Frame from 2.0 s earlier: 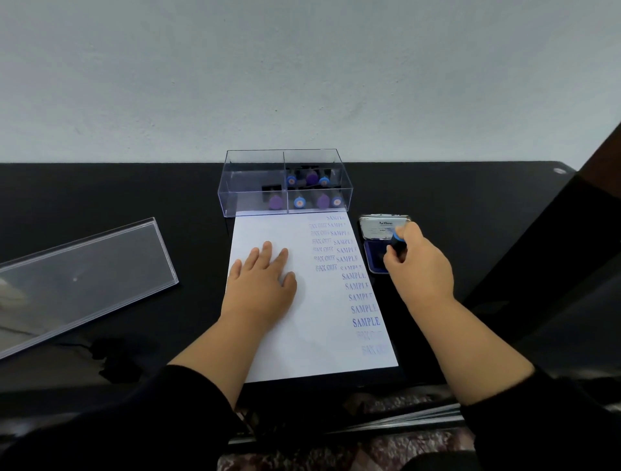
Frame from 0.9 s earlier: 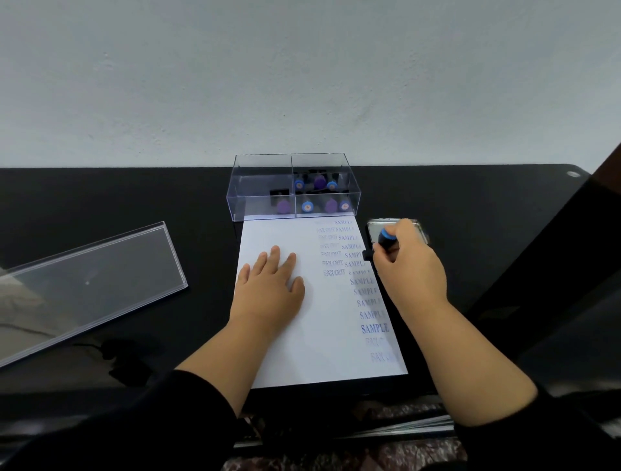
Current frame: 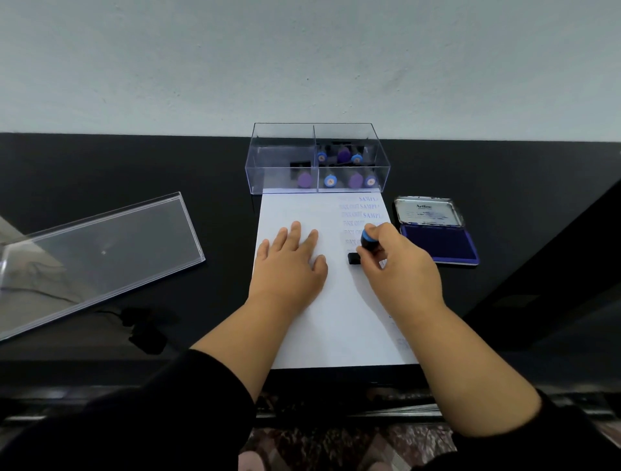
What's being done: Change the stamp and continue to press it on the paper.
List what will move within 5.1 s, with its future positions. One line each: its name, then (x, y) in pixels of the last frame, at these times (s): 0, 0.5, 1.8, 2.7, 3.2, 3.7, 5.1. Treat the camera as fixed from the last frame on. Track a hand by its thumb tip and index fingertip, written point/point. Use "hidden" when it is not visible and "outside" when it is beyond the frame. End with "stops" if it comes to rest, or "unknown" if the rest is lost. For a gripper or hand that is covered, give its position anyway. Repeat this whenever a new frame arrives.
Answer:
black rubber stamp with light blue cap: (369, 246) (368, 249) (368, 245) (392, 229) (418, 225) (408, 228) (410, 211)
right hand: (361, 247)/(366, 231) (361, 248)/(365, 238) (362, 243)/(366, 236) (382, 228)/(389, 218) (408, 223)/(422, 213) (397, 226)/(412, 213) (398, 210)/(409, 183)

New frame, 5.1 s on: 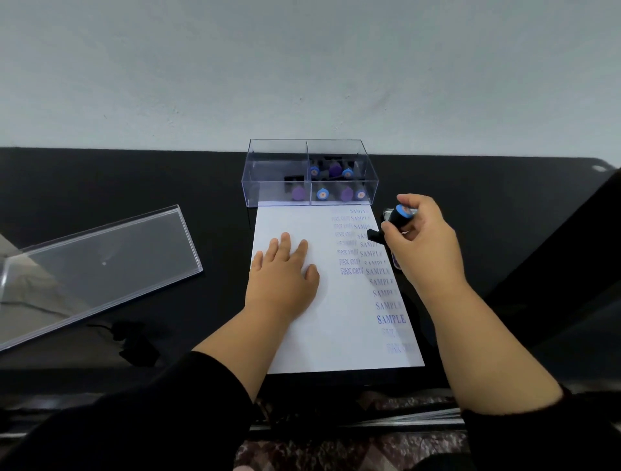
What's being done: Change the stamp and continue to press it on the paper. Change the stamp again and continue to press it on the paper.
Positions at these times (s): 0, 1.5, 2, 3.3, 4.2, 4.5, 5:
black rubber stamp with light blue cap: (396, 221) (264, 177) (267, 190) hidden (266, 188) stops
black rubber stamp with blue cap: (314, 169) hidden hidden hidden (409, 188) (433, 214) (425, 232)
left hand: (308, 260)/(301, 233) (247, 178)/(237, 166) (249, 179)/(239, 166) (290, 162)/(292, 146) (317, 225)/(312, 195) (315, 271)/(310, 243) (314, 278)/(311, 248)
right hand: (385, 221)/(395, 196) (263, 186)/(258, 173) (264, 189)/(260, 183) (312, 154)/(312, 161) (389, 192)/(393, 179) (423, 214)/(420, 190) (420, 230)/(426, 221)

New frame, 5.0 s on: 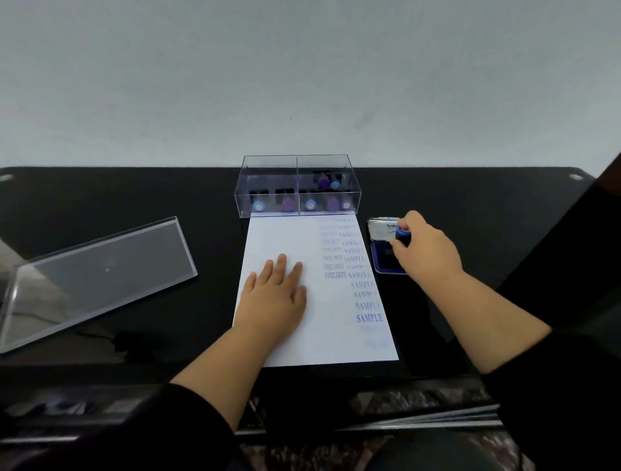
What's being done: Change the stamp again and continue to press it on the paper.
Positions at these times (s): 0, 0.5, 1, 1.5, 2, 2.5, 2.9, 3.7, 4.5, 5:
black rubber stamp with blue cap: (403, 239) (412, 258) (412, 260) (388, 255) (344, 263) (339, 270) (362, 257) (371, 254) (377, 255) (415, 262)
right hand: (396, 237)/(401, 229) (406, 257)/(408, 246) (408, 260)/(409, 244) (382, 253)/(386, 238) (336, 263)/(340, 245) (333, 268)/(332, 249) (351, 257)/(357, 242) (361, 253)/(369, 236) (367, 254)/(374, 237) (406, 261)/(411, 245)

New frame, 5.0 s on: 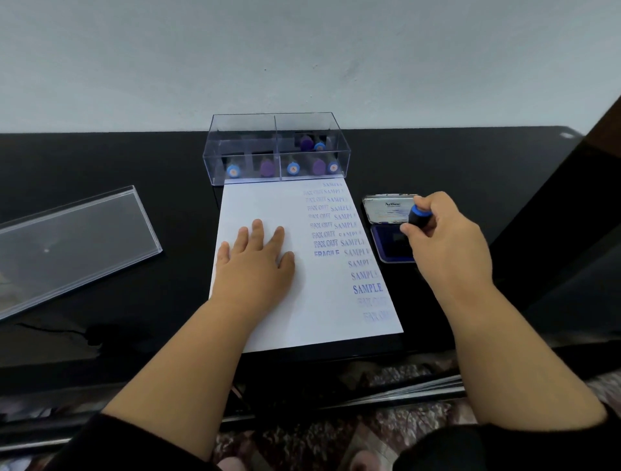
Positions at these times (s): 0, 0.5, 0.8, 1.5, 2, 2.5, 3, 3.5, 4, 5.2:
black rubber stamp with blue cap: (417, 223) (414, 226) (414, 226) (348, 237) (334, 245) (335, 246) (377, 226) (402, 221) stops
left hand: (285, 247)/(278, 219) (287, 251)/(281, 222) (287, 253)/(281, 223) (285, 247)/(277, 219) (285, 247)/(277, 219) (283, 250)/(276, 221) (286, 269)/(278, 237) stops
right hand: (407, 222)/(412, 204) (408, 226)/(411, 210) (409, 223)/(412, 208) (339, 237)/(341, 219) (324, 247)/(327, 230) (324, 248)/(325, 230) (365, 226)/(372, 213) (390, 222)/(401, 208) stops

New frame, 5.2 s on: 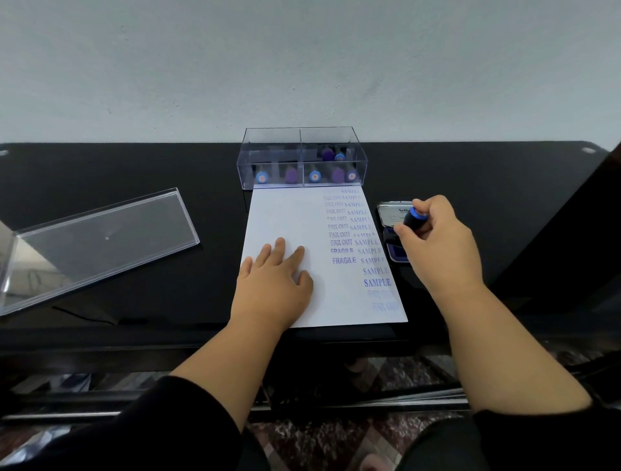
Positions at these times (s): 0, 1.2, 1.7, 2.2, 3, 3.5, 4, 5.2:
black rubber stamp with blue cap: (412, 222) (426, 237) (407, 231) (357, 248) (352, 254) (398, 231) (405, 228) (419, 220)
right hand: (402, 223)/(412, 208) (422, 236)/(424, 223) (397, 230)/(403, 217) (348, 247)/(351, 230) (343, 253)/(343, 235) (388, 232)/(396, 219) (396, 228)/(404, 213) (412, 220)/(417, 205)

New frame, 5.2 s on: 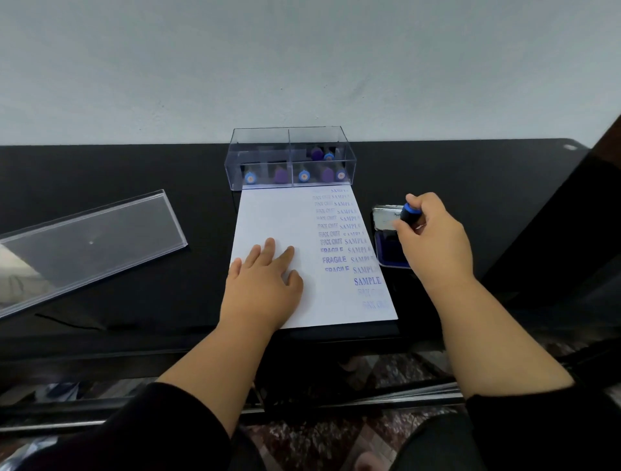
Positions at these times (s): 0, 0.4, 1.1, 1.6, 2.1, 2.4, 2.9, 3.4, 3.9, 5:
black rubber stamp with blue cap: (408, 218) (407, 221) (408, 218) (366, 246) (346, 259) (344, 262) (357, 251) (391, 234) (392, 234) (409, 231)
right hand: (401, 219)/(405, 203) (401, 221)/(403, 202) (401, 218)/(404, 198) (355, 248)/(358, 226) (335, 259)/(336, 236) (333, 262)/(332, 241) (345, 253)/(350, 232) (378, 235)/(386, 215) (378, 235)/(386, 214) (397, 232)/(406, 216)

